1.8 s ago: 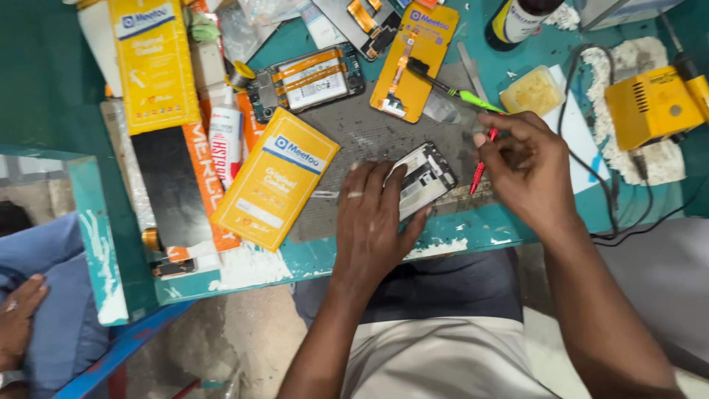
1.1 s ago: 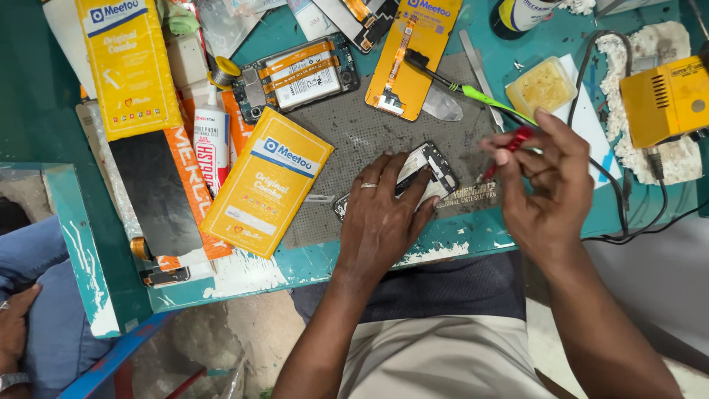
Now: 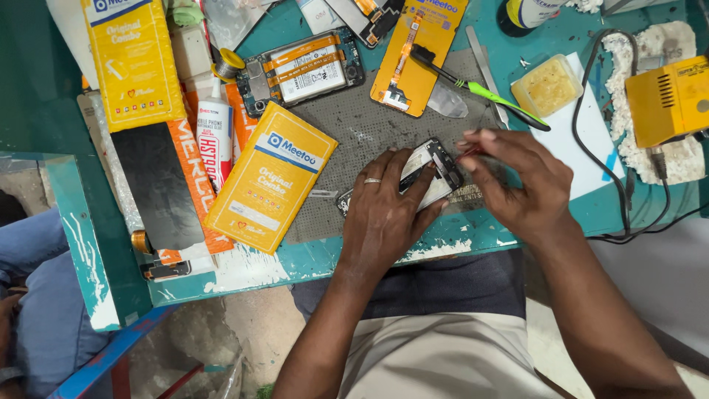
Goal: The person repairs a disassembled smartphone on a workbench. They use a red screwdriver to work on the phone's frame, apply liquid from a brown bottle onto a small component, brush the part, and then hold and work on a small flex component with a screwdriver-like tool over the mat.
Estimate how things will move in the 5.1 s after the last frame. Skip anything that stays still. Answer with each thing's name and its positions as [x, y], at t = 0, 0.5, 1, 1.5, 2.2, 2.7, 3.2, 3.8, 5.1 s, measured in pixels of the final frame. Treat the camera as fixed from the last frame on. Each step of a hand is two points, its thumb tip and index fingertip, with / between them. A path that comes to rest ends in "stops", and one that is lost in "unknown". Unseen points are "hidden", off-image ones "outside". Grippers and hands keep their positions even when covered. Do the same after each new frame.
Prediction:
red screwdriver: [476, 152] [478, 162] [491, 167] [496, 167] [491, 166] [497, 154] [491, 159] [492, 156] [437, 147]
phone frame with white interior: [401, 182] [405, 190] [408, 192] [410, 191] [408, 187] [407, 188] [407, 187] [404, 187] [370, 195]
black and white speaker module: [445, 162] [445, 162] [445, 162] [445, 162] [445, 162] [445, 162] [445, 162] [445, 162] [412, 157]
left hand: [441, 205]/[428, 166] [447, 213]/[436, 173] [450, 213]/[438, 175] [454, 213]/[442, 172] [452, 210]/[440, 170] [450, 212]/[439, 171] [450, 211]/[438, 171] [448, 210]/[437, 168] [413, 216]/[395, 160]
right hand: [470, 160]/[489, 137] [477, 159]/[487, 135] [487, 160]/[511, 151] [485, 157]/[510, 143] [499, 158]/[518, 147] [503, 157]/[524, 129] [489, 155]/[511, 131] [486, 154]/[522, 130] [415, 171]/[426, 153]

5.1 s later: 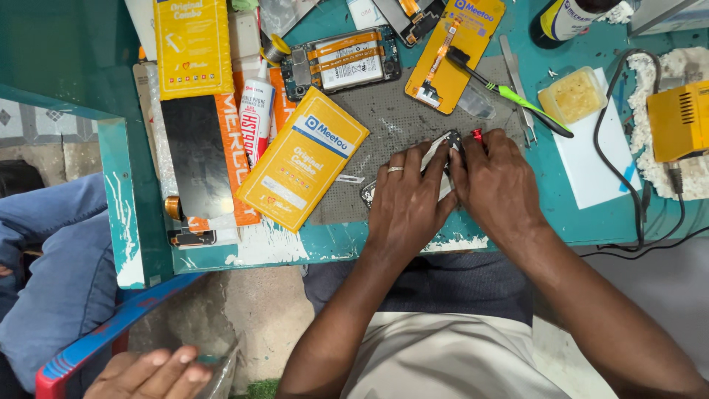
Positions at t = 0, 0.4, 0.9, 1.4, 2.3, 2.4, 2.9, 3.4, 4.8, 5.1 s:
red screwdriver: [477, 136] [480, 132] [487, 132] [491, 112] [498, 112] [499, 112] [504, 111] [522, 119] [522, 113] [515, 112]
black and white speaker module: [454, 144] [458, 140] [463, 140] [463, 138] [468, 134] [469, 134] [471, 132] [487, 140] [479, 135] [479, 135]
left hand: [450, 196]/[442, 143] [455, 193]/[447, 136] [462, 184]/[454, 132] [470, 185]/[452, 129] [483, 174]/[438, 124] [484, 175]/[444, 125] [484, 172]/[452, 127] [476, 183]/[447, 127] [469, 161]/[459, 167] [465, 163]/[456, 169]
right hand: [456, 156]/[467, 142] [458, 155]/[470, 140] [464, 153]/[476, 135] [473, 144]/[476, 127] [444, 109]/[454, 105] [448, 107]/[456, 102] [470, 136]/[481, 119] [491, 130]/[488, 114] [530, 136]/[537, 127] [533, 143]/[524, 121]

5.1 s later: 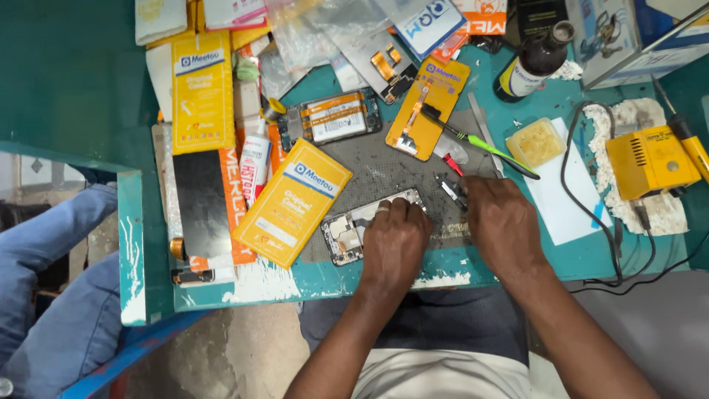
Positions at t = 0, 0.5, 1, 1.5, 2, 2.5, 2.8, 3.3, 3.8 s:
red screwdriver: [459, 172] [471, 181] [447, 189] [437, 190] [406, 196] [406, 185] [405, 187] [406, 201] [409, 195]
phone frame with white interior: [374, 226] [368, 225] [360, 219] [356, 219] [354, 223] [351, 220] [353, 221] [349, 228] [351, 228]
left hand: [422, 216]/[414, 221] [406, 218]/[402, 216] [404, 213]/[401, 195] [386, 212]/[387, 195] [377, 222]/[375, 202] [373, 219]/[368, 207] [373, 220]/[369, 210] [372, 226]/[361, 207] [374, 226]/[362, 207]
right hand: [477, 198]/[467, 180] [460, 194]/[471, 176] [438, 199]/[471, 183] [427, 198]/[456, 183] [404, 207]/[410, 188] [415, 189]/[419, 175] [417, 185]/[411, 172] [414, 195]/[417, 179] [418, 197]/[419, 172]

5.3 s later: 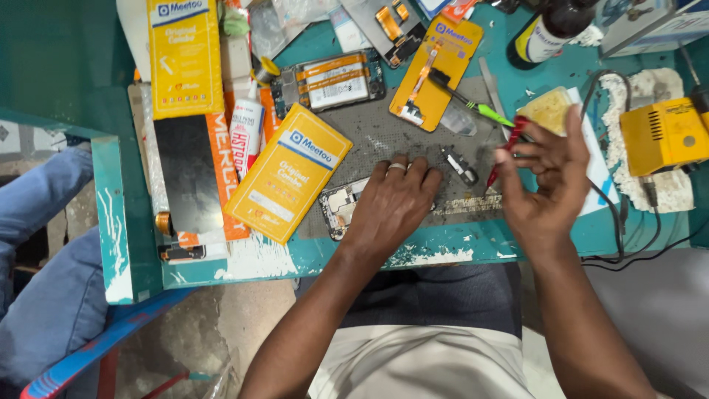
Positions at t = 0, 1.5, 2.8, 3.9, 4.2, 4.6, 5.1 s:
red screwdriver: [505, 153] [489, 166] [463, 172] [462, 175] [461, 176] [451, 174] [450, 160]
left hand: [421, 189]/[425, 176] [409, 209]/[419, 177] [409, 205]/[417, 178] [406, 205]/[414, 179] [407, 208]/[415, 180] stops
right hand: [502, 157]/[573, 117] [482, 169]/[520, 147] [457, 175]/[486, 160] [452, 178]/[482, 163] [453, 179]/[482, 165] [425, 185]/[441, 172] [455, 159]/[458, 139]

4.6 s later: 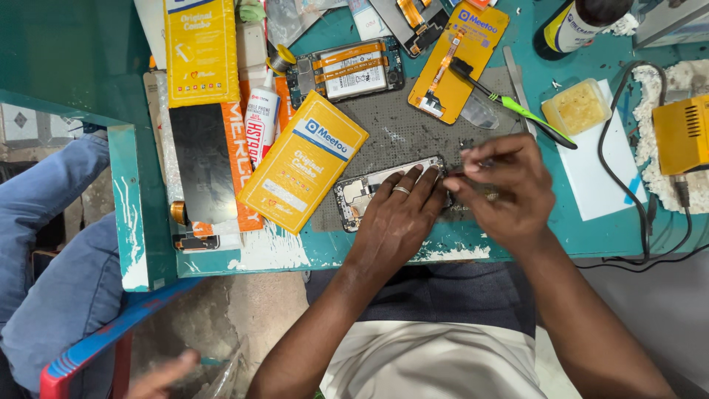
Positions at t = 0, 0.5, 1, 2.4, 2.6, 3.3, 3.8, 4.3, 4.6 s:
red screwdriver: [473, 170] [472, 155] [477, 149] [506, 140] stops
small circuit board: [445, 181] [445, 181] [445, 181] [447, 178] [462, 176] [481, 195] [468, 231] [474, 245] [470, 249]
brown bottle: [577, 24] [577, 24] [577, 24] [577, 24] [577, 24] [577, 24] [608, 17] [637, 218] [632, 249]
left hand: [430, 207]/[439, 182] [429, 210]/[440, 180] [429, 210]/[441, 179] [441, 216]/[412, 173] [451, 223]/[418, 164] [486, 226]/[471, 168] [454, 270]/[474, 166] [458, 300]/[468, 188] [461, 309]/[455, 198]
right hand: [451, 180]/[471, 168] [484, 154]/[489, 132] [473, 155]/[506, 115] [454, 190]/[463, 191] [468, 192]/[466, 187] [503, 195]/[521, 178] [570, 40]/outside [619, 265]/[630, 250] [612, 300]/[580, 290]

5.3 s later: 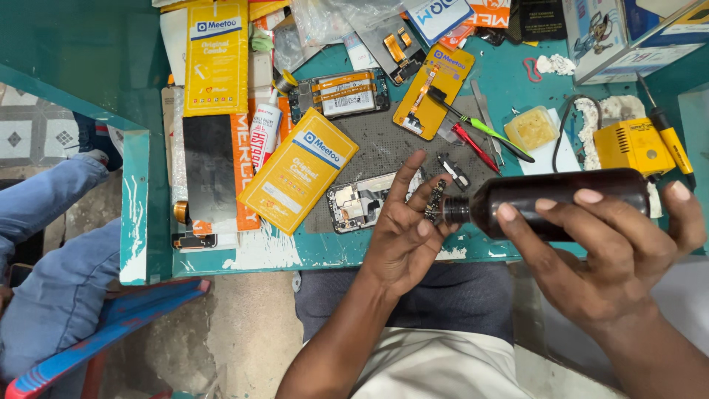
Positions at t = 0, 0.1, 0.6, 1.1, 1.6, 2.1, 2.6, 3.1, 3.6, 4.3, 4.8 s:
small circuit board: [434, 201] [434, 198] [437, 198] [434, 192] [429, 201] [427, 194] [414, 172] [429, 174] [425, 179] [468, 229] [458, 220]
brown bottle: [554, 205] [548, 210] [554, 199] [553, 195] [556, 53] [540, 57] stops
green and black toothbrush: [480, 125] [480, 125] [480, 125] [480, 125] [480, 125] [471, 122] [473, 198] [461, 193] [449, 218] [504, 215] [495, 211]
left hand: [428, 226]/[421, 155] [427, 224]/[420, 153] [431, 222]/[419, 151] [428, 214]/[417, 150] [413, 219]/[419, 176] [405, 212]/[420, 180] [402, 195]/[399, 170] [416, 195]/[413, 175] [407, 203]/[410, 179] [457, 237]/[459, 218] [437, 230]/[444, 212]
right hand: [523, 228]/[509, 221] [519, 234]/[504, 228] [531, 217]/[510, 207] [529, 208]/[506, 196] [527, 61]/[584, 27] [482, 123]/[479, 108] [477, 196]/[471, 163] [470, 218]/[460, 182] [469, 219]/[462, 177] [483, 228]/[518, 216] [470, 218]/[516, 198]

